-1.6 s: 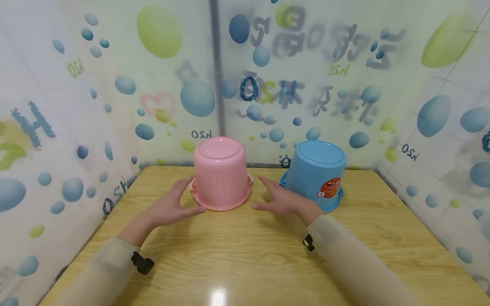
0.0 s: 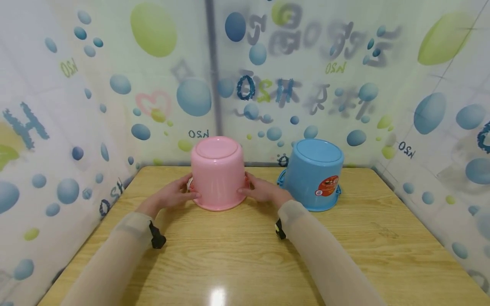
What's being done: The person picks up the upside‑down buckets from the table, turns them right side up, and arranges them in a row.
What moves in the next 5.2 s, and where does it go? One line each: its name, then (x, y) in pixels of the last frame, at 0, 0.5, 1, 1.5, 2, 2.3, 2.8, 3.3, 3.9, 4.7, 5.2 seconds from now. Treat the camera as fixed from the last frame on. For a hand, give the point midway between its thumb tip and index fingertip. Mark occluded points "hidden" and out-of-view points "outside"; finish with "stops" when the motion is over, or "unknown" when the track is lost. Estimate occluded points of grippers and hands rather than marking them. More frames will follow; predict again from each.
pink plastic bucket: (218, 173) (217, 172) (215, 168) (215, 163) (216, 160) (215, 158) (213, 151) (216, 146) (219, 158) (217, 159) (216, 163)
left hand: (193, 183) (192, 181) (190, 179) (189, 174) (187, 171) (185, 170) (183, 167) (181, 163) stops
right hand: (237, 180) (236, 178) (235, 177) (237, 174) (238, 172) (237, 172) (238, 172) (240, 170) (246, 161) (245, 164) (245, 158)

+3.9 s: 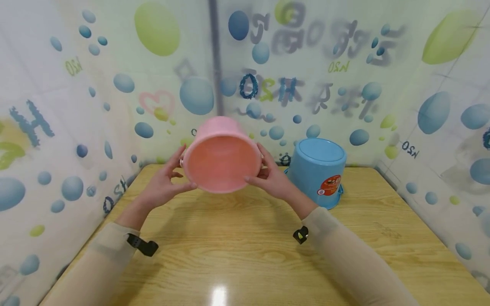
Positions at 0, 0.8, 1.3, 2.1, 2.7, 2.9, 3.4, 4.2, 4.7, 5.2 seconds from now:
pink plastic bucket: (222, 156) (220, 157) (219, 161) (220, 170) (218, 164) stops
left hand: (187, 165) (184, 164) (186, 162) (190, 159) (191, 153) (192, 153) (191, 151) (179, 148) (187, 148) (224, 176)
right hand: (248, 160) (247, 163) (248, 157) (246, 152) (245, 145) (245, 143) (244, 143) (251, 145) (266, 164) (284, 188)

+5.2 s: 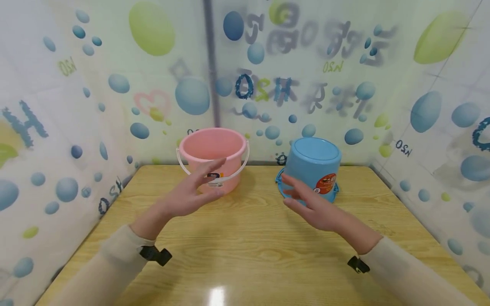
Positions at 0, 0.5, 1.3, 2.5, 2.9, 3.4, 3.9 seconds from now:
left hand: (219, 175) (251, 197) (277, 196) (283, 180) (282, 180) (282, 179) (281, 176)
right hand: (279, 187) (300, 198) (342, 195) (328, 188) (327, 187) stops

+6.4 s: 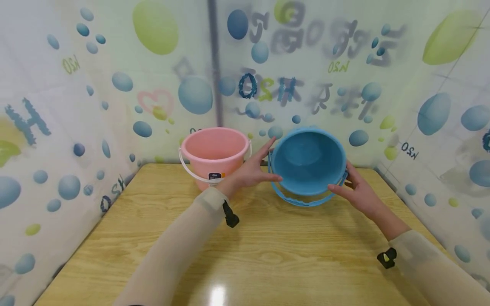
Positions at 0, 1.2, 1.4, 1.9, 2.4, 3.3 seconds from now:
left hand: (275, 157) (278, 148) stops
right hand: (332, 170) (339, 157) (339, 155) stops

